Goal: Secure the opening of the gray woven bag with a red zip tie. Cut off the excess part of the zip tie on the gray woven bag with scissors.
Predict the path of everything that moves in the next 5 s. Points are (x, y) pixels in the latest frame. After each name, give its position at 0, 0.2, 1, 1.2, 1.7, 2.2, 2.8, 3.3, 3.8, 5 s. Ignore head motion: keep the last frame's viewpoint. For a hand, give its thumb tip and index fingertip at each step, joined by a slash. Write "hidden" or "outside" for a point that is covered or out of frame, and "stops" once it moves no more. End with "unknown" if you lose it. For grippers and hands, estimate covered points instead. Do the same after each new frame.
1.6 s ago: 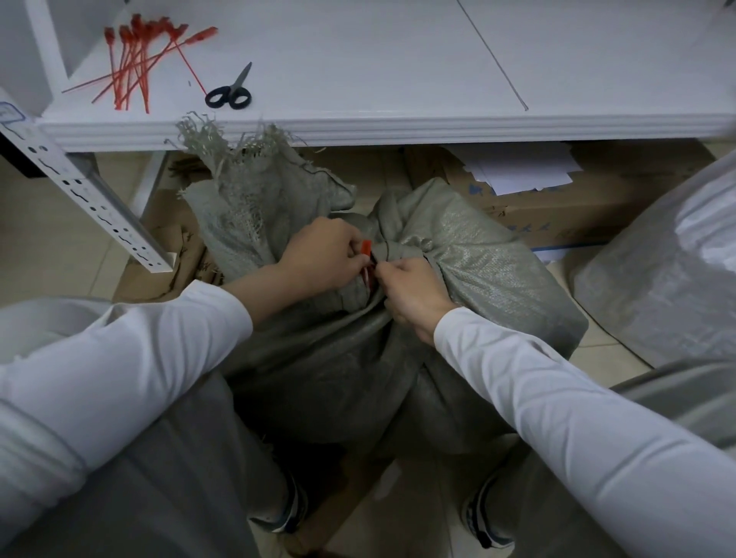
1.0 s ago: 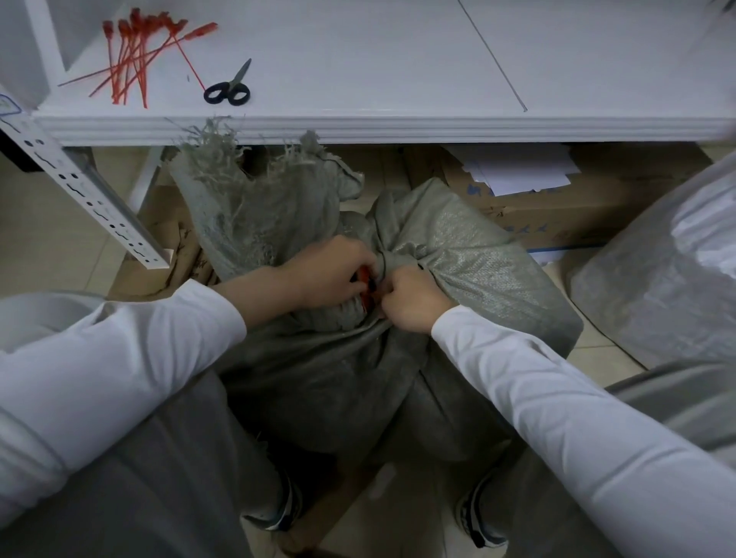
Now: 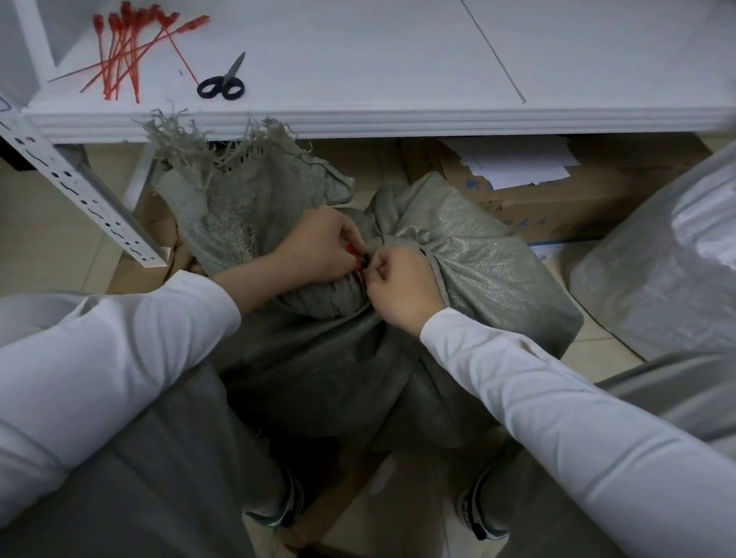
gray woven bag: (385, 328) (384, 330) (378, 321) stops
red zip tie: (357, 262) (358, 267) (351, 263) (349, 247) (342, 239) (343, 250) stops
black-handled scissors: (224, 83) (224, 83) (224, 83) (224, 83) (224, 83) (224, 83) (224, 83) (224, 83) (217, 80) (387, 169)
left hand: (352, 258)/(365, 254) (353, 263)/(362, 259) (333, 288)/(348, 231) (329, 269)/(343, 223) (317, 275)/(324, 219) (351, 268)/(353, 218) (354, 208)/(349, 220) (259, 146)/(249, 150) (186, 114)/(184, 118) (363, 185)/(361, 208)
right hand: (374, 267)/(373, 281) (371, 274)/(371, 286) (381, 252)/(383, 243) (387, 239)/(390, 224) (386, 223)/(392, 209) (382, 221)/(389, 210) (407, 197)/(391, 210) (310, 128)/(311, 124) (215, 100)/(220, 100) (374, 179)/(387, 191)

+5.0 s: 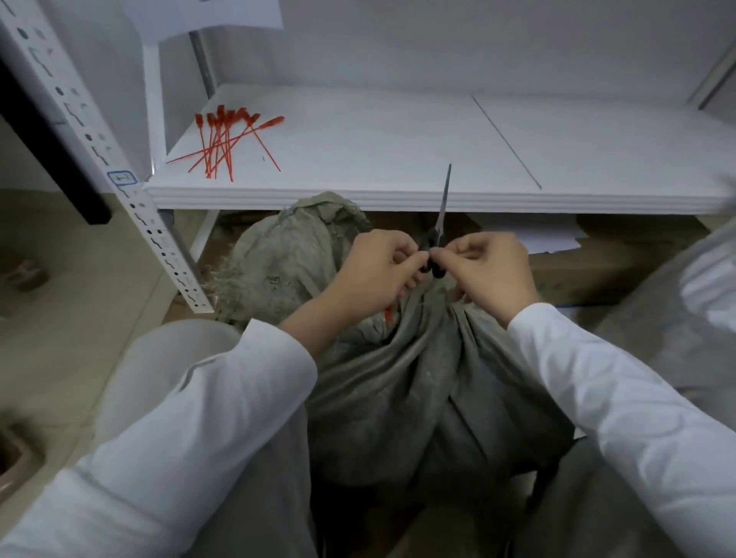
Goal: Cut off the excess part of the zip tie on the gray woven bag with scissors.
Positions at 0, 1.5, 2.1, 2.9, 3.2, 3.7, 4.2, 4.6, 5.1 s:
gray woven bag: (420, 368) (420, 368) (420, 368) (405, 373) stops
red zip tie: (389, 314) (386, 302) (395, 277) (398, 272) (401, 273) (403, 270) (414, 269) (422, 277) (410, 270)
black-handled scissors: (438, 239) (434, 303) (419, 290) (411, 302) (403, 303) (409, 301) stops
left hand: (423, 252)/(420, 269) (408, 266)/(400, 269) (416, 239)/(406, 245) (420, 235)/(410, 241) (426, 240)/(417, 248) (428, 240)/(418, 247) (436, 250)/(425, 254) (440, 264)/(431, 269) (432, 242)/(423, 248)
right hand: (431, 248)/(439, 257) (436, 315)/(450, 301) (403, 309)/(443, 304) (390, 304)/(420, 323) (382, 298)/(403, 322) (388, 298)/(400, 321) (388, 294)/(402, 315) (394, 300)/(399, 318) (397, 302)/(402, 320)

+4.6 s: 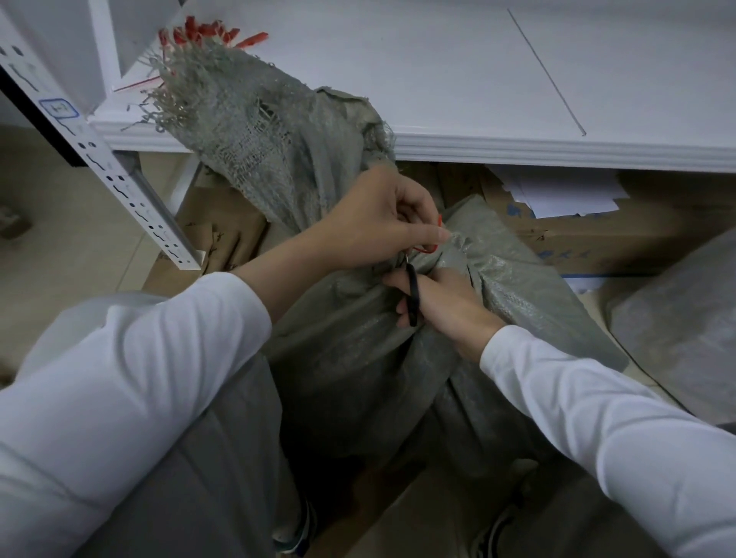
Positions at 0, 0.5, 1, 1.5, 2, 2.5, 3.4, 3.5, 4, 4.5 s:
red zip tie: (423, 247) (411, 237) (428, 232) (445, 228) (414, 231) (421, 227) (413, 230) (410, 234) (414, 249) (427, 225)
black-handled scissors: (411, 282) (410, 277) (412, 285) (410, 282) (409, 281) (410, 273) (413, 271) (413, 275) (419, 292) (429, 272)
left hand: (445, 236)/(433, 241) (437, 205)/(425, 212) (450, 222)/(434, 226) (451, 221)/(438, 230) (429, 183)/(421, 194) (435, 193)/(426, 204) (408, 178)/(402, 194) (400, 179)/(398, 195) (411, 188)/(406, 201) (431, 187)/(425, 198)
right hand: (385, 277)/(390, 298) (389, 278)/(395, 301) (378, 272)/(391, 297) (391, 268)/(395, 285) (382, 276)/(395, 295) (384, 257)/(394, 286) (386, 254)/(394, 297) (385, 260)/(394, 303) (392, 281)/(415, 313) (399, 254)/(408, 287)

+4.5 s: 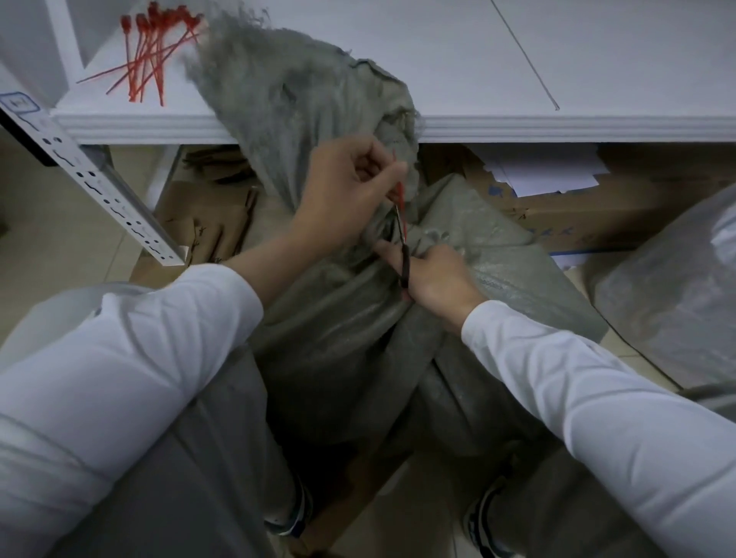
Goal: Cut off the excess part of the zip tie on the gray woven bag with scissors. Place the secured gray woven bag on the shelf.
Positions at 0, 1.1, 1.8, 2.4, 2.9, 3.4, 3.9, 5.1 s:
gray woven bag: (391, 322) (380, 283) (380, 283) (380, 283) (386, 303) (404, 313) (391, 310) (427, 313)
black-handled scissors: (405, 253) (286, 73) (240, 53) (254, 67) stops
left hand: (400, 166)/(394, 177) (135, 53)/(150, 44) (159, 57)/(171, 46) (161, 11)/(177, 23) (316, 178)/(314, 188) (349, 174)/(337, 166) (350, 161)/(339, 168) (423, 234)/(417, 172)
right hand: (373, 235)/(384, 269) (228, 84)/(308, 117) (227, 58)/(253, 50) (258, 70)/(277, 63) (328, 276)/(364, 209) (410, 281)/(419, 245) (332, 271)/(359, 235) (443, 230)/(511, 128)

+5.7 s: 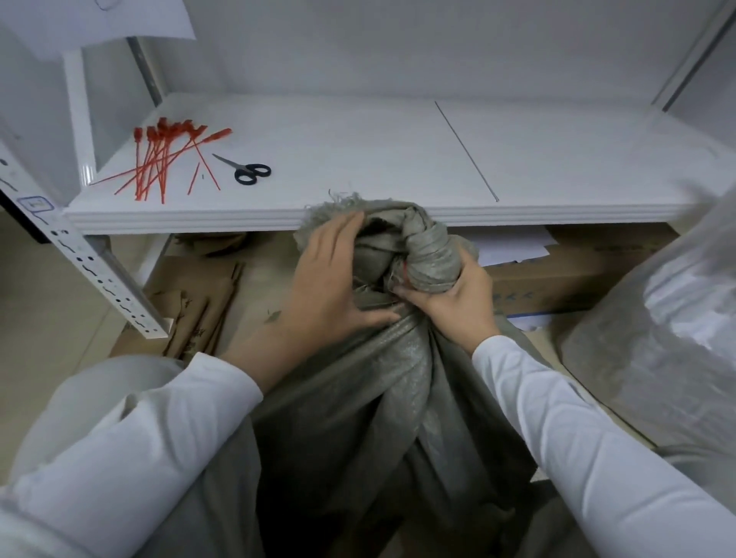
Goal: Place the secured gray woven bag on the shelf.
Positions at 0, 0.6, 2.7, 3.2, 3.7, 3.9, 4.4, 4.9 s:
gray woven bag: (403, 380) (405, 381) (463, 138) (478, 116) (468, 108) (493, 93) (523, 69) (561, 71)
left hand: (402, 311)/(358, 215) (378, 341)/(362, 340) unknown
right hand: (394, 286)/(425, 253) (413, 282)/(449, 256) (494, 168)/(520, 118) unknown

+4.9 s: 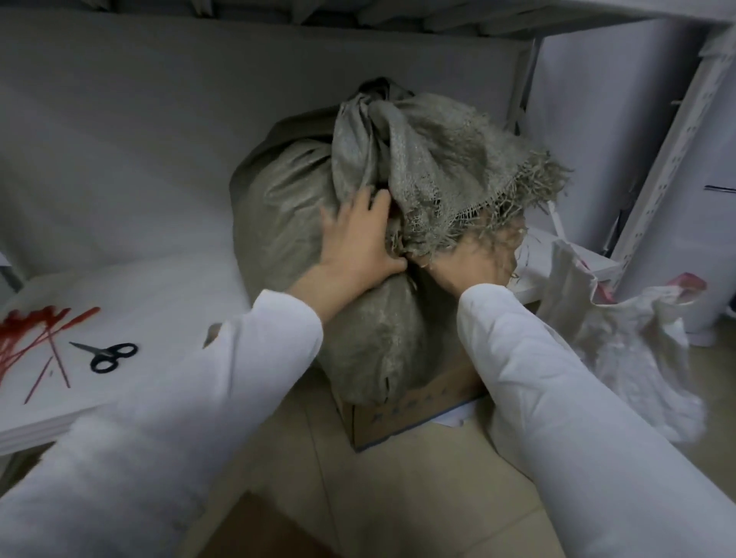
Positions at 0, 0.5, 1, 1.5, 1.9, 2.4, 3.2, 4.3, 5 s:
gray woven bag: (368, 236) (378, 244) (452, 201) (496, 231) (502, 238) (478, 202) (491, 218) (509, 228) (515, 223)
white woven bag: (615, 362) (615, 362) (615, 362) (615, 362) (615, 362) (615, 362) (615, 362) (616, 393) (580, 468)
left hand: (407, 265)/(387, 200) (411, 354)/(370, 268) (483, 285)/(459, 230) (520, 296)/(473, 227) (490, 304)/(418, 243) (522, 249)/(460, 226) (517, 271)/(455, 243) (531, 300)/(469, 268) (513, 407)/(462, 342)
right hand: (418, 238)/(483, 203) (419, 257)/(480, 239) (512, 217)/(584, 179) (528, 251)/(613, 229) (505, 268)/(616, 268) (490, 225)/(531, 189) (504, 297)/(550, 275) (583, 319)/(588, 307) (533, 372)/(523, 360)

